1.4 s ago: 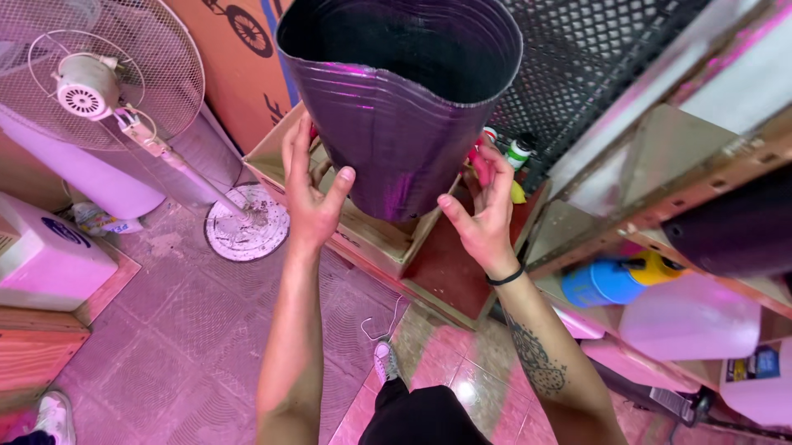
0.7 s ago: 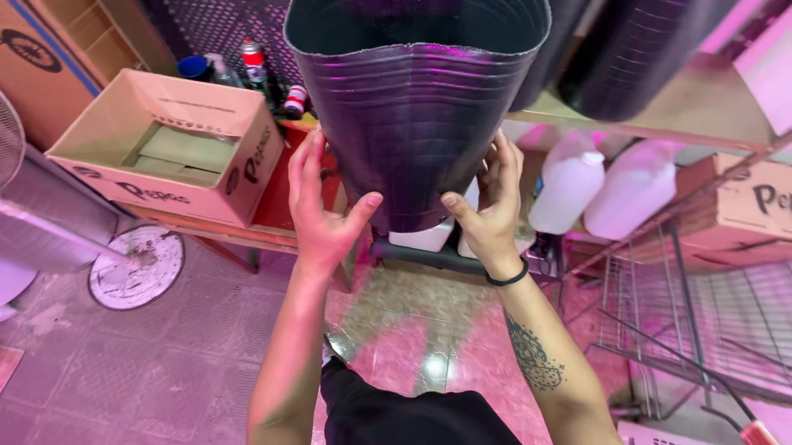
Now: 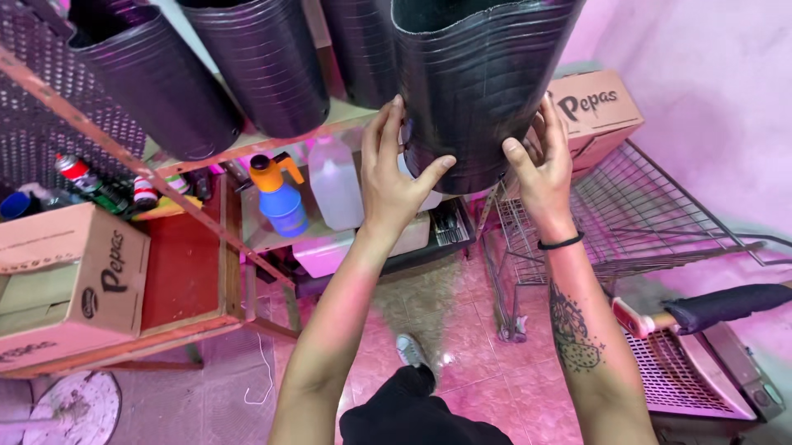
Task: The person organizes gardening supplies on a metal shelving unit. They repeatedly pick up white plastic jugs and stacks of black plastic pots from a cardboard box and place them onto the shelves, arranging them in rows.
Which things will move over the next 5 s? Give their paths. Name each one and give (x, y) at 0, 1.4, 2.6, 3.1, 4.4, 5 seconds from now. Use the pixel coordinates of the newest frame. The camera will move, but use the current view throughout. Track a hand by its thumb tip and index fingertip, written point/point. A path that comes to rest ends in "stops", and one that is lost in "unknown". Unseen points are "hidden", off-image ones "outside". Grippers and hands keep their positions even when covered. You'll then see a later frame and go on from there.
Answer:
black plastic pot: (476, 87) (475, 29) (466, 45) stops
left hand: (458, 157)/(399, 97) (469, 47)/(435, 11) (310, 283)/(281, 257) (278, 417)/(254, 384) outside outside
right hand: (503, 141)/(542, 92) (502, 39)/(520, 14) (446, 244)/(443, 216) (458, 350)/(457, 317) outside outside

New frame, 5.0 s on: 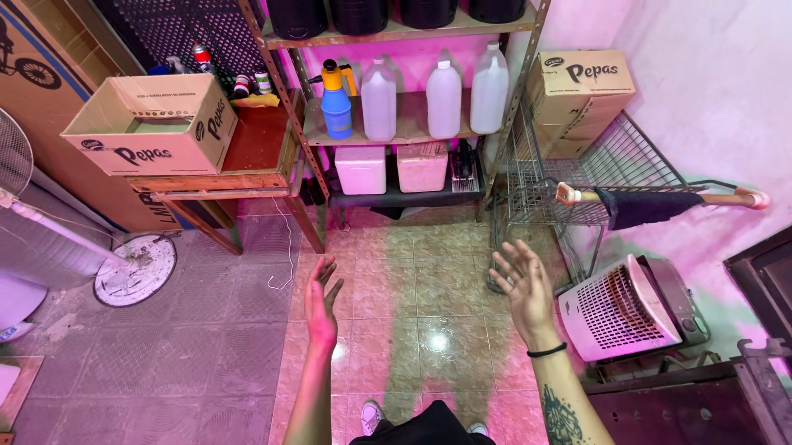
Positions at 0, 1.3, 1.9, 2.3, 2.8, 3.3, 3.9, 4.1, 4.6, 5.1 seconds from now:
black plastic pot: (298, 17) (298, 17) (298, 17) (298, 17) outside outside outside (264, 14) (186, 42) (118, 64)
left hand: (313, 282)/(323, 260) (282, 131)/(281, 122) (284, 50)/(277, 45) (283, 9)/outside outside outside (279, 17)/(250, 5) (263, 33)/(228, 18) (178, 56)/(151, 44) (100, 86)/(85, 61)
right hand: (535, 260)/(517, 244) (363, 109)/(368, 102) (346, 35)/(348, 26) (317, 1)/outside outside outside (301, 15)/outside (285, 33)/outside (207, 46)/(204, 19) (129, 79)/(140, 57)

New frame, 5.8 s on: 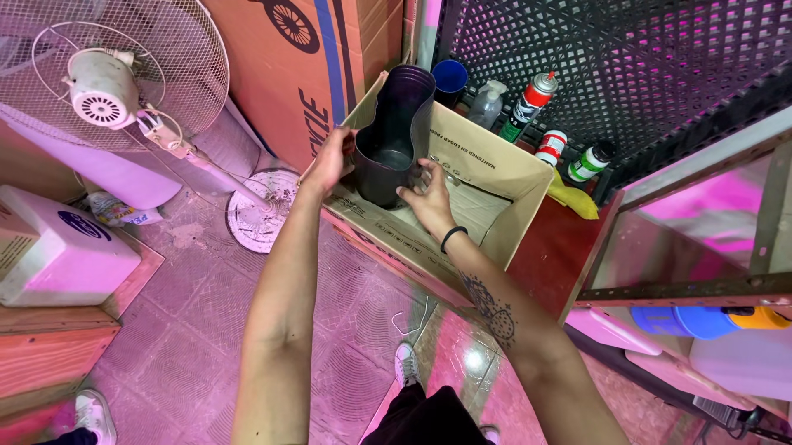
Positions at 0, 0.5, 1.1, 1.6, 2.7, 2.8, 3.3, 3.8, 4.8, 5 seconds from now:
left hand: (346, 138)/(358, 135) (352, 147)/(349, 138) (369, 256)/(364, 231) outside outside outside outside outside outside outside/(594, 378)
right hand: (397, 190)/(418, 164) (390, 202)/(408, 177) (503, 298)/(518, 253) outside outside outside outside outside outside outside

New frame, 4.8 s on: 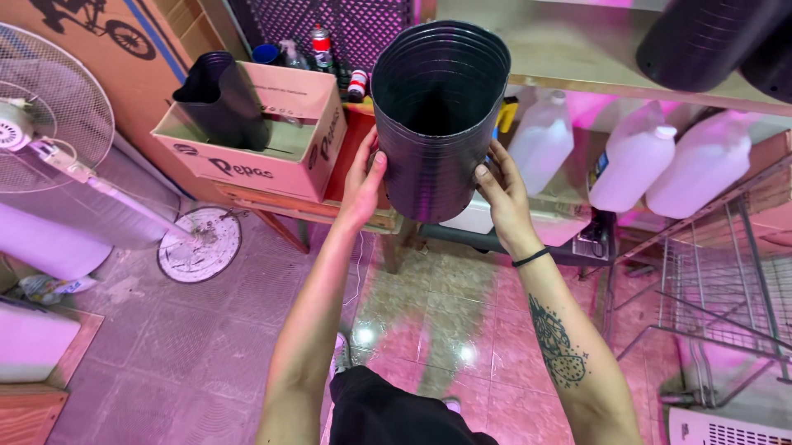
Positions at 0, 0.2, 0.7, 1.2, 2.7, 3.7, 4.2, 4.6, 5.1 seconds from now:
black plastic pot: (436, 121) (359, 103) (261, 76) (281, 89) (293, 109) stops
black plastic pot: (705, 43) (705, 43) (705, 43) (705, 43) (705, 43) (705, 43) (705, 43) (705, 43) (714, 13)
left hand: (381, 153)/(377, 126) (308, 139)/(305, 118) (221, 102)/(225, 83) (243, 92)/(255, 96) (234, 144)/(234, 127) (552, 236)/(559, 208) (644, 144)/(644, 115) (687, 50)/(676, 19) (698, 25)/(668, 5)
right hand: (480, 167)/(492, 142) (399, 148)/(414, 123) (292, 105)/(307, 84) (301, 81)/(313, 87) (335, 156)/(342, 139) (713, 312)/(715, 287) outside (787, 83)/(786, 74) (776, 40)/(764, 40)

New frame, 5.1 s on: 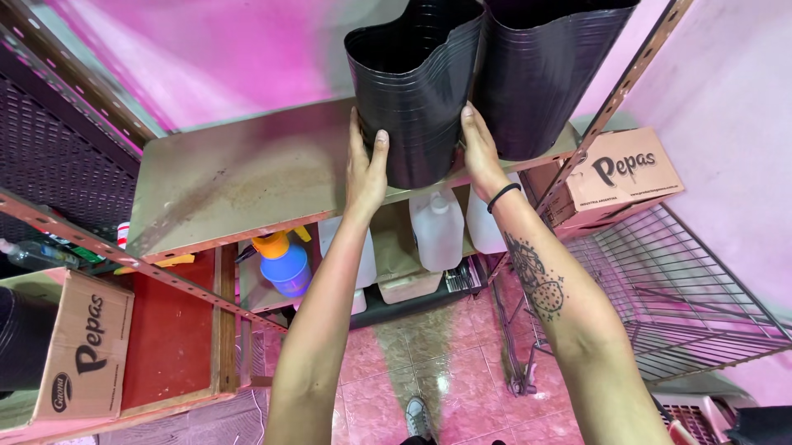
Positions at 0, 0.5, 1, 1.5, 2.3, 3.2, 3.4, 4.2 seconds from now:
black plastic pot: (415, 91) (412, 139) (359, 328) outside outside outside outside outside
left hand: (382, 134)/(353, 112) (362, 195)/(337, 163) (283, 423)/(265, 359) outside outside outside outside outside
right hand: (468, 114)/(466, 106) (476, 168)/(480, 143) (429, 373)/(442, 321) outside/(255, 443) outside outside outside outside

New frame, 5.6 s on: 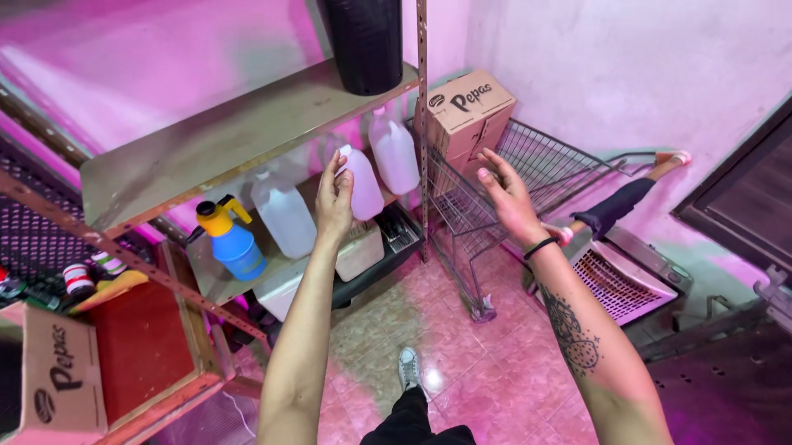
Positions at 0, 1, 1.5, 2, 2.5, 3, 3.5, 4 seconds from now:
black plastic pot: (365, 43) (367, 11) (366, 39) (325, 138) (152, 266) outside outside outside
left hand: (349, 174)/(339, 152) (358, 58)/(336, 54) (344, 90)/(324, 81) (300, 201)/(274, 186) (154, 335)/(116, 325) outside outside outside
right hand: (480, 172)/(484, 151) (402, 49)/(410, 50) (406, 70)/(408, 68) (373, 159)/(374, 139) (242, 254)/(239, 223) (4, 403)/(12, 359) outside outside

